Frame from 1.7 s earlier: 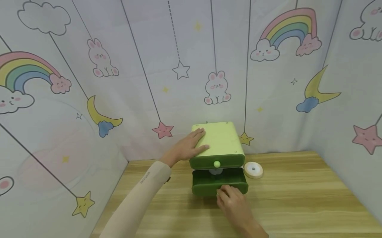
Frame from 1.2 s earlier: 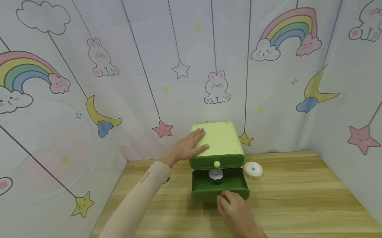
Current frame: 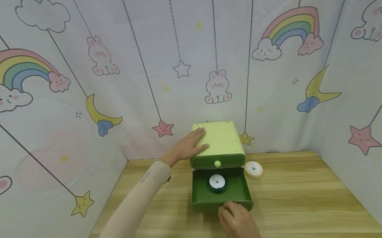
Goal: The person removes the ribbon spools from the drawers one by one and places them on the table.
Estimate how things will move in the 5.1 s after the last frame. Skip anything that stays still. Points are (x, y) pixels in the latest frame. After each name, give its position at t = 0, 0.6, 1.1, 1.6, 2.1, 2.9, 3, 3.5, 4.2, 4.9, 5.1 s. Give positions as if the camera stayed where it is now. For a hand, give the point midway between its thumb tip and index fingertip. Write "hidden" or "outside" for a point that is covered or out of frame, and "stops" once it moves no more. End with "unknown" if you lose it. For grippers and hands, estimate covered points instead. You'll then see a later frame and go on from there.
right hand: (215, 210) (216, 213) (216, 214) (216, 214) (218, 208) (218, 189) (217, 187) (216, 183) (214, 184) (211, 187) (211, 188)

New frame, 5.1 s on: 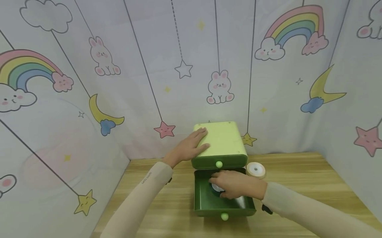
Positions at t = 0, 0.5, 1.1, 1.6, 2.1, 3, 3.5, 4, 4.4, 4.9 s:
dark green ribbon spool: (218, 186) (218, 186) (218, 186) (218, 186) (218, 188) (222, 189) (224, 191) (226, 189) (232, 185) (239, 180)
right hand: (212, 189) (212, 188) (211, 188) (211, 189) (212, 190) (213, 190) (214, 192) (216, 190) (221, 185) (230, 179)

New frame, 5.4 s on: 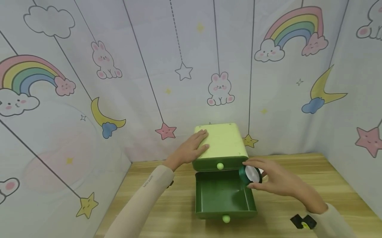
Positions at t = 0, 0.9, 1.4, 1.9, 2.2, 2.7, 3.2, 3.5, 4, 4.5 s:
dark green ribbon spool: (251, 175) (269, 167) (276, 166) (277, 166) (277, 167) stops
right hand: (241, 174) (258, 166) (265, 164) (266, 164) (267, 164) (267, 166) (268, 169) (268, 170) (269, 169) (271, 166)

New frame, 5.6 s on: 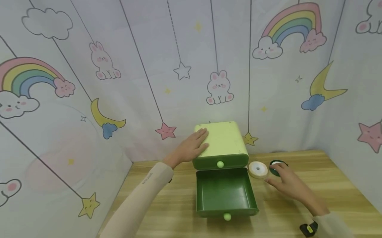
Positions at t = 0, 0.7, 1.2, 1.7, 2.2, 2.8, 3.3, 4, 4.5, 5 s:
right hand: (262, 172) (249, 186) (237, 201) (225, 216) (223, 221) (220, 224) (218, 226) (218, 221) (218, 204) (218, 200)

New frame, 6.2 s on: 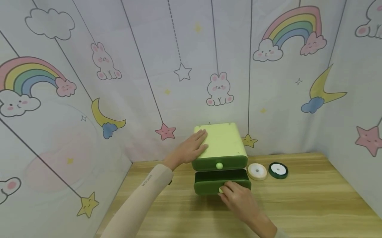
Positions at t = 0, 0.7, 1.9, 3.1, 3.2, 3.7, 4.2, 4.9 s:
green plastic drawer with round knob: (222, 183) (221, 180) (220, 176) stops
right hand: (216, 191) (215, 185) (215, 179) (217, 185) (217, 187) (217, 190) stops

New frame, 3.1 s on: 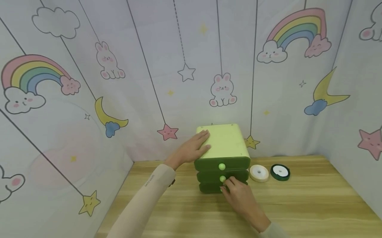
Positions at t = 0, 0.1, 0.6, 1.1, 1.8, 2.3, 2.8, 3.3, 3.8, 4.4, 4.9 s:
green plastic drawer with round knob: (223, 188) (223, 188) (223, 188) (223, 188) (223, 188) (224, 187) (223, 188) (222, 188) (223, 191) (224, 193) (224, 196)
right hand: (219, 186) (219, 188) (219, 191) (219, 191) (222, 190) (222, 190) (222, 189) (221, 188) (221, 192) (221, 197) (222, 203)

